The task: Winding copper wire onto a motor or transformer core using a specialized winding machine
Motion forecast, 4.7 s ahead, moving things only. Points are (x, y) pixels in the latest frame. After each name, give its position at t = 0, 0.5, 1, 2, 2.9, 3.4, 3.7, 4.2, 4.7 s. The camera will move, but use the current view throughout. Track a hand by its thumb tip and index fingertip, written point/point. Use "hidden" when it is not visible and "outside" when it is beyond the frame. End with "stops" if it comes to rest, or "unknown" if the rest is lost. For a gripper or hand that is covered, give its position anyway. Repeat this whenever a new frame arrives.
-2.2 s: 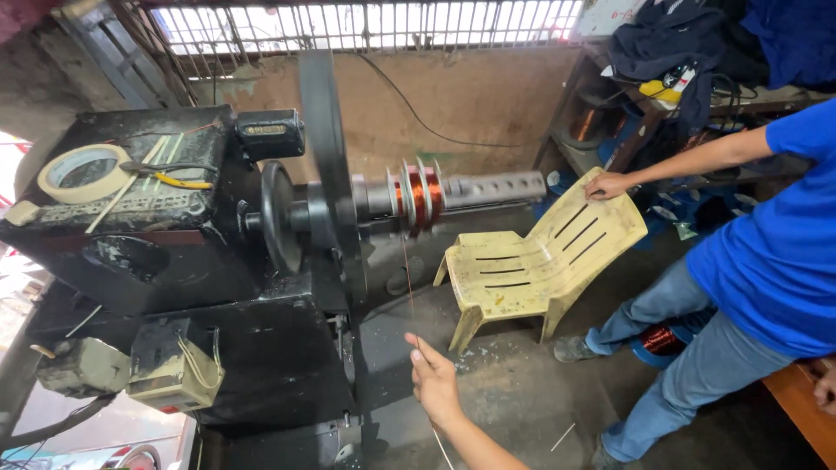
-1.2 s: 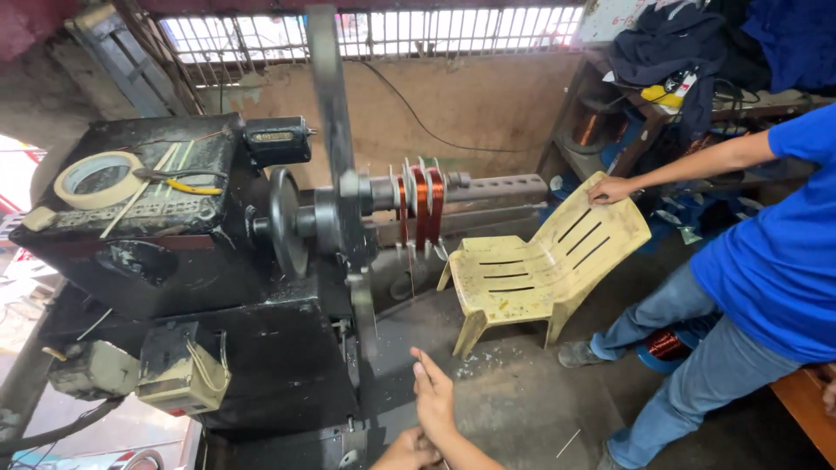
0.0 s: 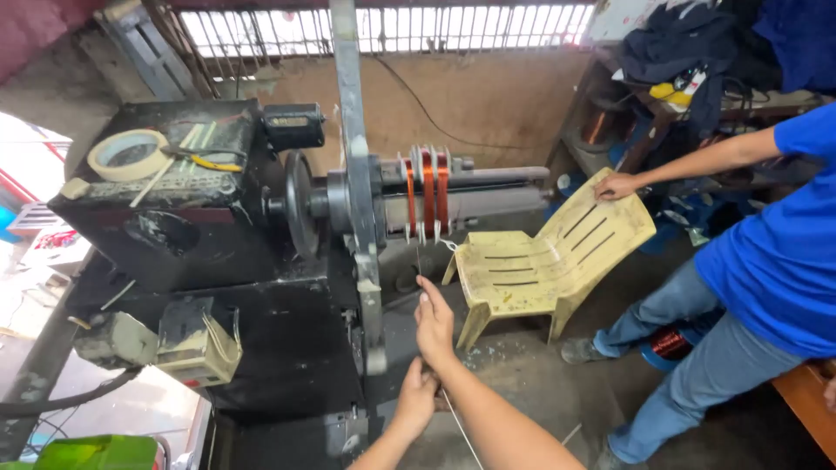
copper wire with white sleeve: (421, 279) (418, 271) (417, 275) (418, 269) (420, 275) (421, 267) (419, 263) stops
left hand: (438, 374)/(438, 366) (434, 363)/(432, 358) (431, 365)/(432, 363) (435, 367)/(436, 361) (433, 371)/(434, 367) (431, 364)/(434, 366) (434, 356)/(435, 364) stops
right hand: (425, 294)/(419, 278) (421, 284)/(414, 270) (419, 286)/(411, 272) (421, 281)/(416, 266) (424, 286)/(414, 273) (424, 277)/(417, 264) (423, 274)/(416, 261) stops

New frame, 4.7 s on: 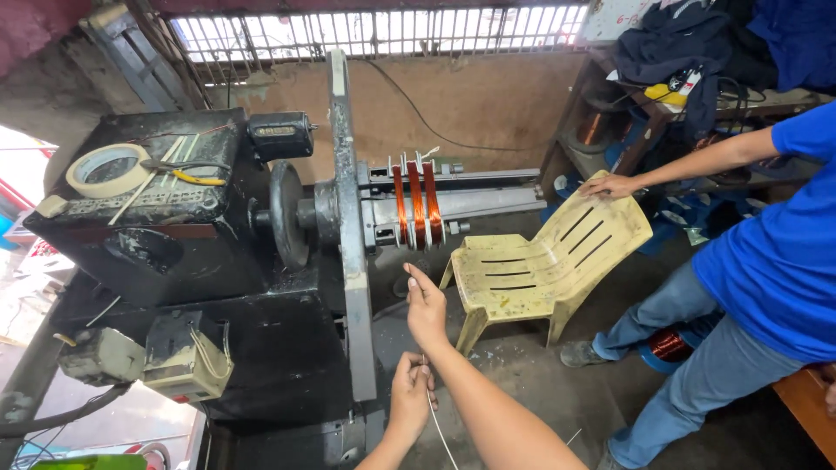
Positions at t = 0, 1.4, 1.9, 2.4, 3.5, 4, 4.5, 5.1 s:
copper wire with white sleeve: (410, 268) (407, 316) (407, 320) (409, 286) (414, 301) (413, 275) (415, 301) (413, 291)
left hand: (424, 364)/(427, 370) (373, 392)/(374, 367) unknown
right hand: (413, 280)/(407, 265) (411, 324)/(402, 313) (413, 331)/(403, 318) (414, 303)/(406, 287) (416, 314)/(409, 297) (414, 290)/(409, 272) (419, 315)/(413, 299) (415, 298)/(408, 283)

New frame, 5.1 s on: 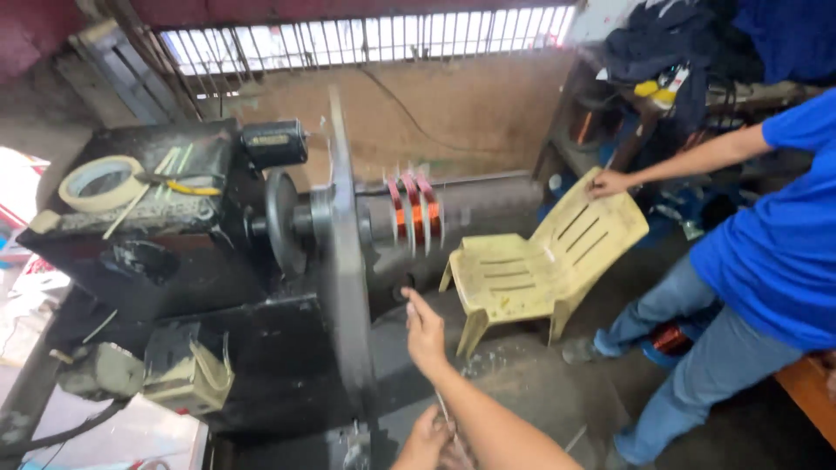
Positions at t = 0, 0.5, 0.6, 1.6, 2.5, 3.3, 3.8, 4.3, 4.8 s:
left hand: (455, 418)/(455, 411) (445, 406)/(449, 409) stops

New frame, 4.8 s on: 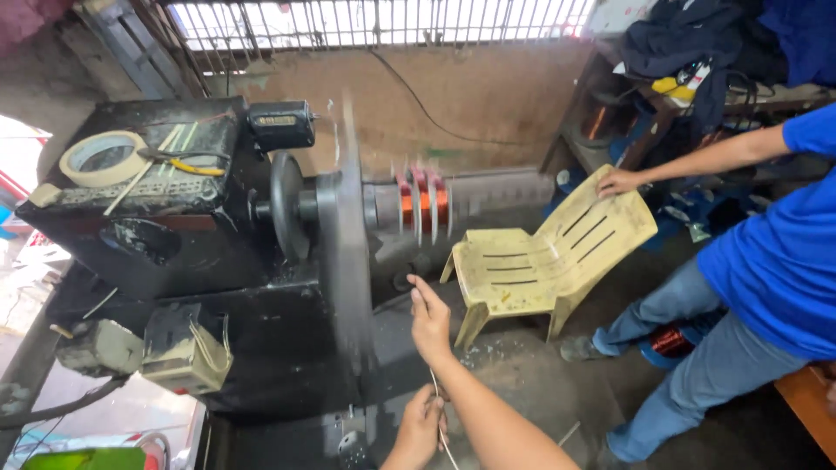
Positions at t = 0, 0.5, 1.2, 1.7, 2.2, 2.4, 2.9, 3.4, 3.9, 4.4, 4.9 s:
copper wire with white sleeve: (414, 279) (412, 272) (411, 273) (412, 272) (410, 266) (411, 265) (409, 265) (407, 262) (408, 253) stops
left hand: (440, 396)/(448, 396) (436, 397)/(446, 399) (435, 393)/(444, 397) (434, 391)/(444, 397) (433, 388)/(444, 394) (433, 386)/(444, 392) (430, 385)/(442, 388) (432, 381)/(443, 384) (437, 374)/(448, 377) (433, 372)/(445, 376) (390, 353)/(394, 341)
right hand: (415, 286)/(410, 273) (414, 287)/(408, 273) (411, 287)/(407, 271) (413, 285)/(408, 268) (412, 281)/(408, 263) (412, 279)/(407, 263) (410, 277)/(406, 260) (409, 275)/(405, 258) (410, 265)/(407, 249) stops

